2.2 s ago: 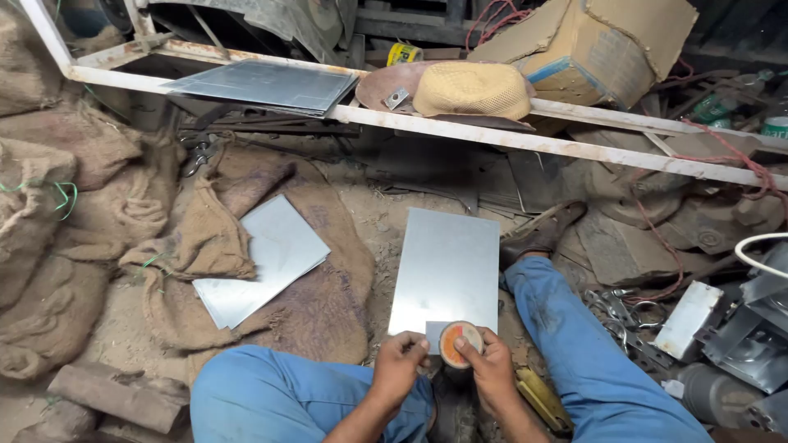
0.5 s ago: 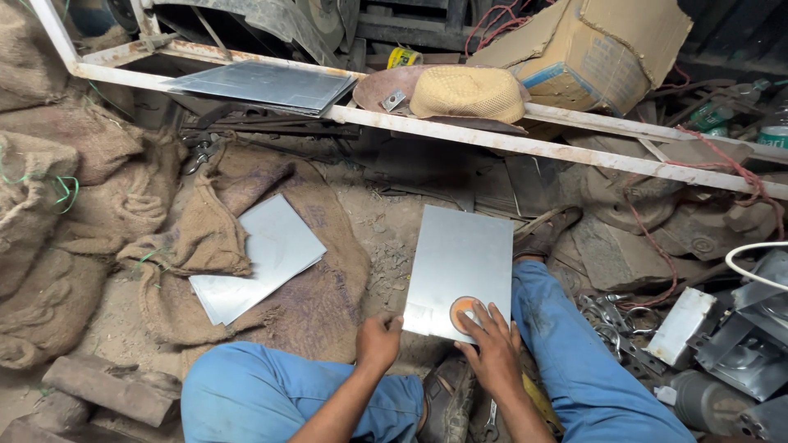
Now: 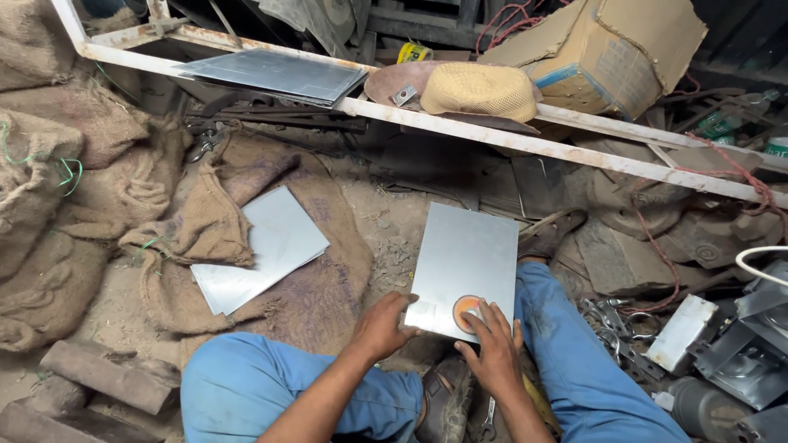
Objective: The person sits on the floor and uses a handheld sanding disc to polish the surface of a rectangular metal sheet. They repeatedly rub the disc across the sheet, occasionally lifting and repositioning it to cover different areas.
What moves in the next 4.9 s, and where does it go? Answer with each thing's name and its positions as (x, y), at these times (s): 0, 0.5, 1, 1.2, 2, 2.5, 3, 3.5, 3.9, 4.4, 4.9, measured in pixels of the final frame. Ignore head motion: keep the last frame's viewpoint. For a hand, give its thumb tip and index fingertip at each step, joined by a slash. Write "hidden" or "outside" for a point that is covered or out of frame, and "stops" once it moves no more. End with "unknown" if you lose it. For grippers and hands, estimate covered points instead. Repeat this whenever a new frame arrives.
round sanding disc: (470, 314) (471, 317) (485, 320) stops
left hand: (418, 333)/(415, 297) (418, 337)/(415, 301) (421, 341)/(407, 296) (420, 341)/(408, 312) (425, 322)/(406, 300) (429, 332)/(409, 309) (413, 370)/(404, 347) (425, 348)/(421, 291) (426, 338)/(423, 290) (397, 336)/(388, 289) (426, 341)/(420, 302)
right hand: (458, 347)/(465, 313) (461, 346)/(465, 315) (494, 321)/(493, 312) (490, 319)/(486, 312) (504, 317)/(488, 315) (502, 318)/(487, 316) (504, 318)/(489, 315) (505, 319)/(490, 316) (503, 318)/(488, 315) (501, 318)/(488, 315) (486, 325)/(486, 315)

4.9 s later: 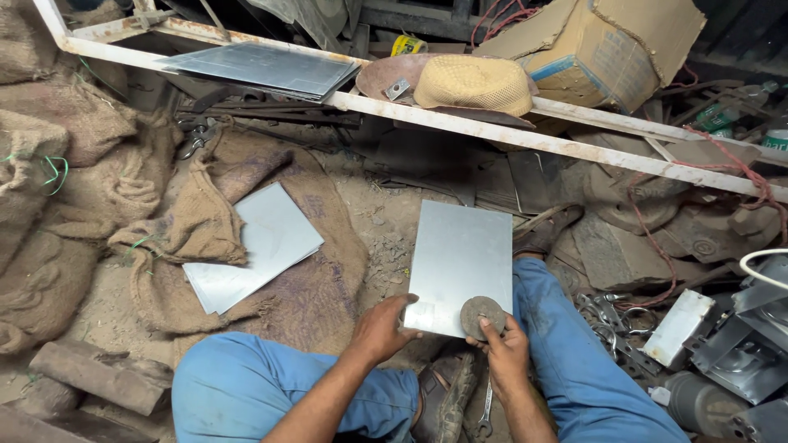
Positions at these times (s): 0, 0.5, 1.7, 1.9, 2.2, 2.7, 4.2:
round sanding disc: (481, 317) (455, 284) (482, 312) (471, 315) (463, 309) (457, 315) (441, 320)
left hand: (422, 337)/(415, 297) (420, 335)/(413, 300) (423, 315)/(410, 311) (422, 310)/(416, 319) (421, 307)/(422, 316) (422, 306)/(424, 311) (419, 307)/(421, 304)
right hand: (483, 320)/(482, 310) (455, 289)/(463, 266) (477, 309)/(492, 285) (462, 315)/(478, 288) (454, 310)/(469, 284) (451, 314)/(465, 291) (435, 319)/(451, 293)

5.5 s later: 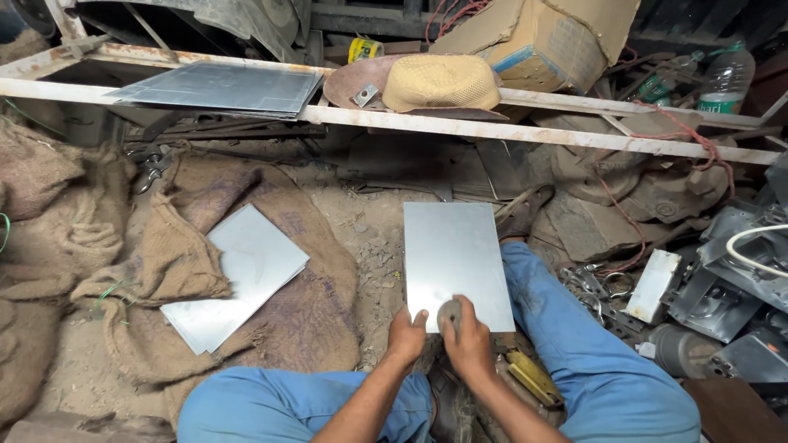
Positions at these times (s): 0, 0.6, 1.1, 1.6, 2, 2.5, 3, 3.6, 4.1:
round sanding disc: (449, 319) (451, 340) (447, 297) (448, 297) (449, 296) (447, 302) (442, 279) (432, 291) (433, 291)
right hand: (445, 319)/(457, 293) (445, 341)/(452, 313) (443, 297)/(454, 273) (443, 299)/(454, 277) (445, 297)/(456, 274) (443, 303)/(454, 281) (437, 294)/(437, 258) (432, 299)/(414, 276) (433, 299)/(416, 277)

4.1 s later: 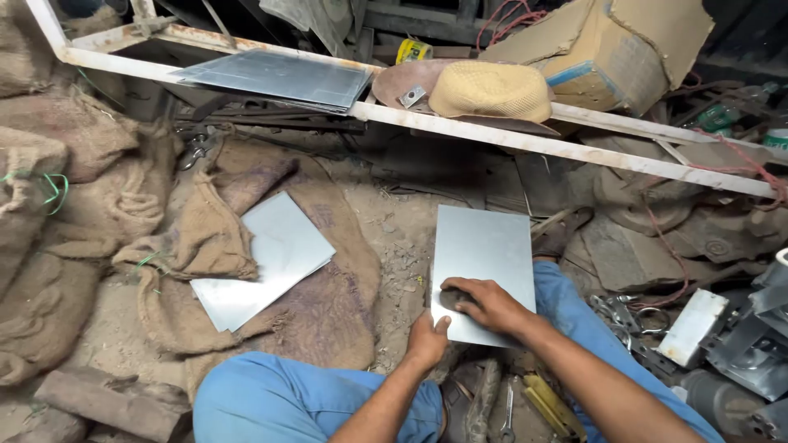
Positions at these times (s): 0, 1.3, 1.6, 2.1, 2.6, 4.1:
round sanding disc: (454, 299) (436, 294) (448, 298) (523, 305) (497, 384) (509, 378)
small square metal piece: (445, 324) (442, 321) (445, 324) (446, 325) hidden (419, 264)
left hand: (447, 317)/(443, 317) (449, 315)/(444, 312) (447, 317)/(443, 314) (447, 317)/(445, 314) (454, 359)/(455, 367) (422, 256)/(413, 250)
right hand: (454, 307)/(439, 283) (440, 302)/(430, 276) (448, 304)/(435, 280) (512, 315)/(515, 283) (495, 357)/(489, 371) (502, 352)/(530, 327)

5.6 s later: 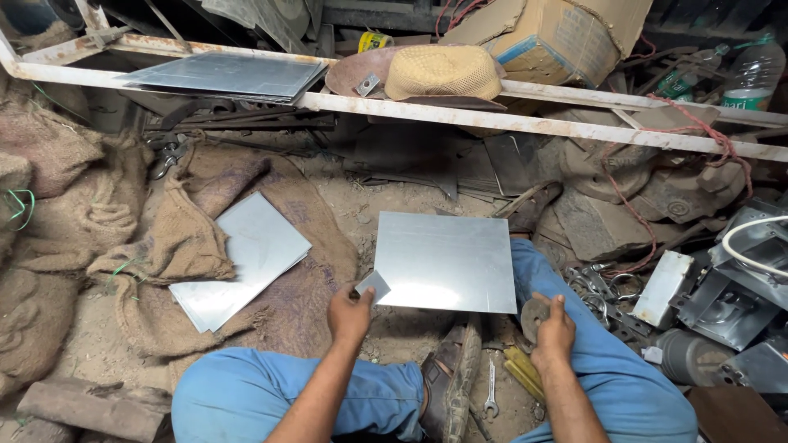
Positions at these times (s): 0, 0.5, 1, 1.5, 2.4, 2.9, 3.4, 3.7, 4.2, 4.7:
round sanding disc: (534, 321) (534, 320) (532, 319) (526, 314) (515, 321) (518, 329) stops
small square metal piece: (373, 288) (386, 303) (379, 290) (389, 292) (404, 302) (390, 301) (394, 306) stops
left hand: (373, 289)/(365, 285) (369, 316)/(391, 301) (380, 308)/(367, 272) (395, 312)/(380, 281) (410, 319)/(395, 277) (389, 296)/(381, 294) (400, 321)/(383, 315) (399, 325)/(381, 281) (393, 325)/(389, 287) (396, 324)/(391, 289)
right hand: (561, 297)/(535, 296) (560, 298)/(534, 295) (558, 296)/(532, 294) (541, 292)/(528, 288) (517, 294)/(529, 283) (524, 303)/(535, 296) (514, 306)/(524, 299) stops

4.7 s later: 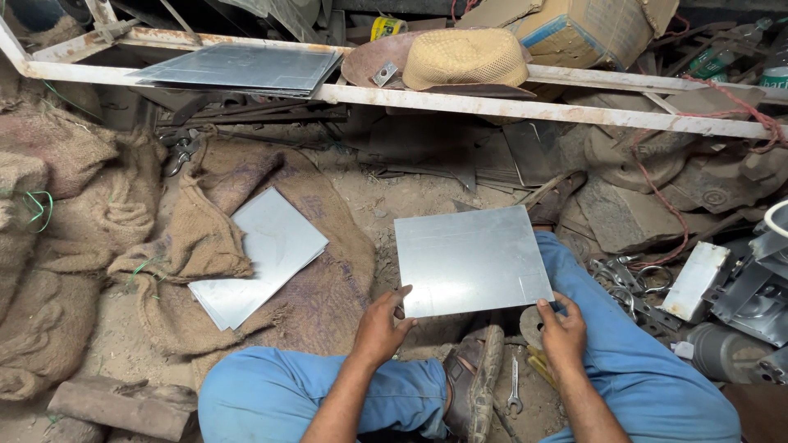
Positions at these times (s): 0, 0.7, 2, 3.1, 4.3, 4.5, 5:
left hand: (417, 323)/(410, 287) (423, 331)/(399, 294) (424, 324)/(403, 311) (424, 323)/(403, 309) (424, 317)/(401, 305) (416, 291)/(420, 304) (423, 293)/(428, 297)

